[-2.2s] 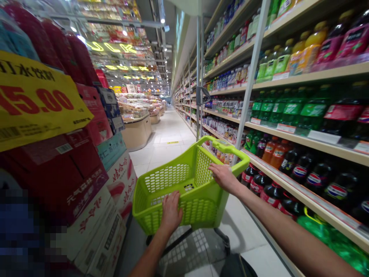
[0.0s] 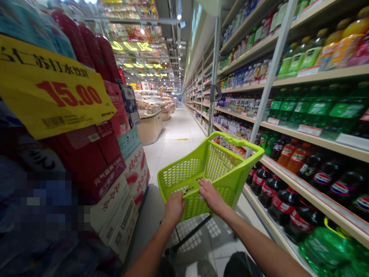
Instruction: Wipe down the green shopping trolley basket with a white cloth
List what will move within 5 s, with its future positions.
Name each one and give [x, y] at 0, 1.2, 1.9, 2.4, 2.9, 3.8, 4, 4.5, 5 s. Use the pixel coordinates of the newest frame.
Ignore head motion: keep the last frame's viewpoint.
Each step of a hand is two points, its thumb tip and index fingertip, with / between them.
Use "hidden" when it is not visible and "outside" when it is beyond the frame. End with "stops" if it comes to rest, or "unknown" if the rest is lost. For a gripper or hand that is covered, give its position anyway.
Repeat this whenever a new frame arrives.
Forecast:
green shopping trolley: [203, 175] [203, 168] stops
white cloth: [202, 182] [218, 186] [217, 191] [213, 190] [206, 190] [222, 192] [223, 210] [227, 202] [201, 194]
left hand: [183, 201]/[183, 193] [179, 195]/[185, 181] [185, 201]/[191, 188] [185, 204]/[193, 190] [182, 210]/[188, 192] [197, 216]/[204, 198] [199, 217]/[206, 199] [193, 207]/[198, 191] unknown
right hand: [204, 191]/[198, 191] [221, 190]/[216, 181] [218, 193]/[213, 185] [214, 192]/[209, 185] [210, 194]/[204, 187] [225, 204]/[218, 197] [227, 211]/[219, 206] [232, 207]/[224, 196] [203, 199]/[197, 190]

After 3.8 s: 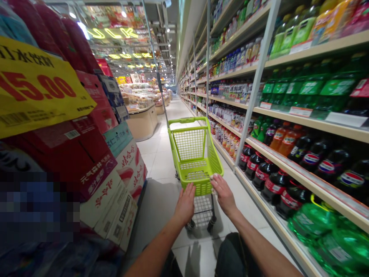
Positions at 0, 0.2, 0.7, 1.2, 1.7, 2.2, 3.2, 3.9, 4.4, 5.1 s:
white cloth: [214, 180] [215, 197] [219, 189] [194, 183] [196, 184] [198, 184] [213, 183] [199, 187] [203, 181] [195, 182]
left hand: [189, 204]/[196, 188] [191, 206]/[199, 188] [185, 197]/[190, 181] unknown
right hand: [217, 191]/[209, 185] [219, 198]/[211, 193] [224, 194]/[216, 184] [196, 188]/[189, 180] [202, 188]/[194, 183] [203, 188]/[196, 183] [215, 183]/[208, 176] [206, 191]/[197, 182] [205, 190]/[205, 174] [220, 195]/[214, 179]

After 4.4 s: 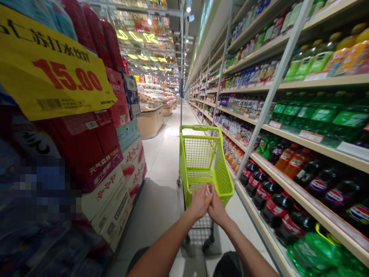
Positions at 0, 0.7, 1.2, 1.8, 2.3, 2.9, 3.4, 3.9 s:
green shopping trolley: [204, 168] [204, 169] [206, 170] [208, 175] [206, 179] [207, 180] [207, 179] [202, 180]
white cloth: [208, 190] [199, 189] [208, 198] [214, 192] [235, 202] [203, 177] [190, 168] [186, 171]
left hand: [209, 195]/[209, 186] [204, 199]/[206, 199] [207, 199]/[207, 201] [210, 201]/[216, 187] [235, 207]/[238, 204] [208, 186]/[211, 183] [196, 177]/[200, 175] [190, 179]/[196, 176]
right hand: [208, 199]/[211, 183] [222, 207]/[218, 189] [233, 208]/[224, 191] [217, 193]/[214, 190] [240, 208]/[240, 197] [225, 204]/[222, 201] [223, 192]/[221, 190] [220, 197]/[217, 190]

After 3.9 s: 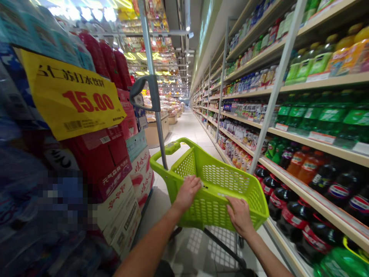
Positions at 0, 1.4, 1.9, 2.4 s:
green shopping trolley: [208, 189] [205, 199] stops
white cloth: [192, 180] [198, 191] [201, 210] [212, 205]
left hand: [196, 188]/[202, 185] [198, 191]/[195, 178] unknown
right hand: [228, 206]/[225, 198] [201, 196]/[201, 183] [200, 200]/[202, 190] unknown

